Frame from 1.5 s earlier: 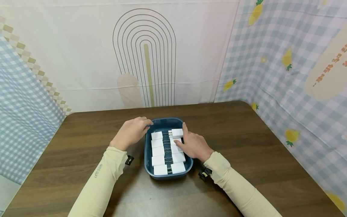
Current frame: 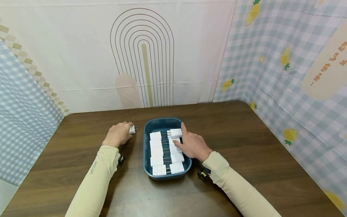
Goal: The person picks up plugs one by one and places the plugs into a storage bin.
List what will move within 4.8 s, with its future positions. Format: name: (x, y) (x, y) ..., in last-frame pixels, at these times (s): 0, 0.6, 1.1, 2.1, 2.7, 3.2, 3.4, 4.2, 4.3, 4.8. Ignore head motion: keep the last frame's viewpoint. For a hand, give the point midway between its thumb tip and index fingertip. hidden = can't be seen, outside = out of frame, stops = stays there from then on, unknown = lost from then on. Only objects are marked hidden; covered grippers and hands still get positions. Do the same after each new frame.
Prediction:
white charger plug: (132, 130) (132, 131) (133, 132) (134, 129) (140, 130) (147, 135) (150, 137) (155, 145) (155, 145) (154, 149)
left hand: (133, 130) (134, 132) (134, 132) (135, 129) (143, 130) (152, 134) (154, 137) (158, 145) (158, 146) (157, 150)

